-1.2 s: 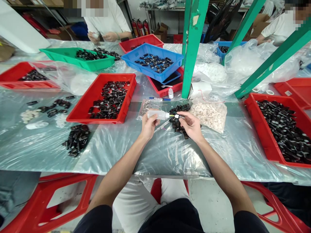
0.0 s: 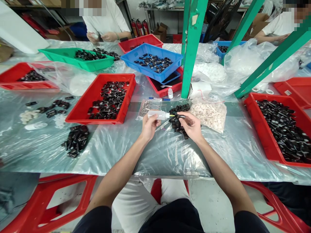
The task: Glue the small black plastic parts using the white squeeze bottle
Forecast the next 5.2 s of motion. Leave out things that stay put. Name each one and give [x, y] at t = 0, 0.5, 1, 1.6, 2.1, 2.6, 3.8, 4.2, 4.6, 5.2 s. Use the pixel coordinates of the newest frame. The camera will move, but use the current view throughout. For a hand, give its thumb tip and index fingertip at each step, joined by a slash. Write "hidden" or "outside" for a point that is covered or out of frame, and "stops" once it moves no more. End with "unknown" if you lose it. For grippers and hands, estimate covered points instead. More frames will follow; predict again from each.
white squeeze bottle: [158, 115] [158, 115] [158, 116] [158, 116] [158, 115] [159, 116] [168, 148] stops
small black plastic part: [177, 116] [177, 116] [177, 116] [177, 117] [177, 117] [179, 115] [183, 114] [183, 115] [180, 114] [174, 119]
left hand: [159, 115]/[160, 113] [159, 115]/[159, 114] [159, 115]/[159, 114] [159, 115]/[159, 115] [159, 115]/[159, 114] [159, 115]/[160, 114] [159, 147]/[160, 134] [171, 137]/[170, 137] [173, 114]/[170, 115] [172, 118]/[170, 119]

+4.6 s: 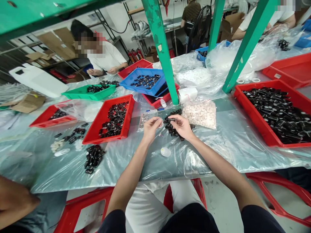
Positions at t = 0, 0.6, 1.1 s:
small black plastic part: [169, 120] [164, 125] [164, 125]

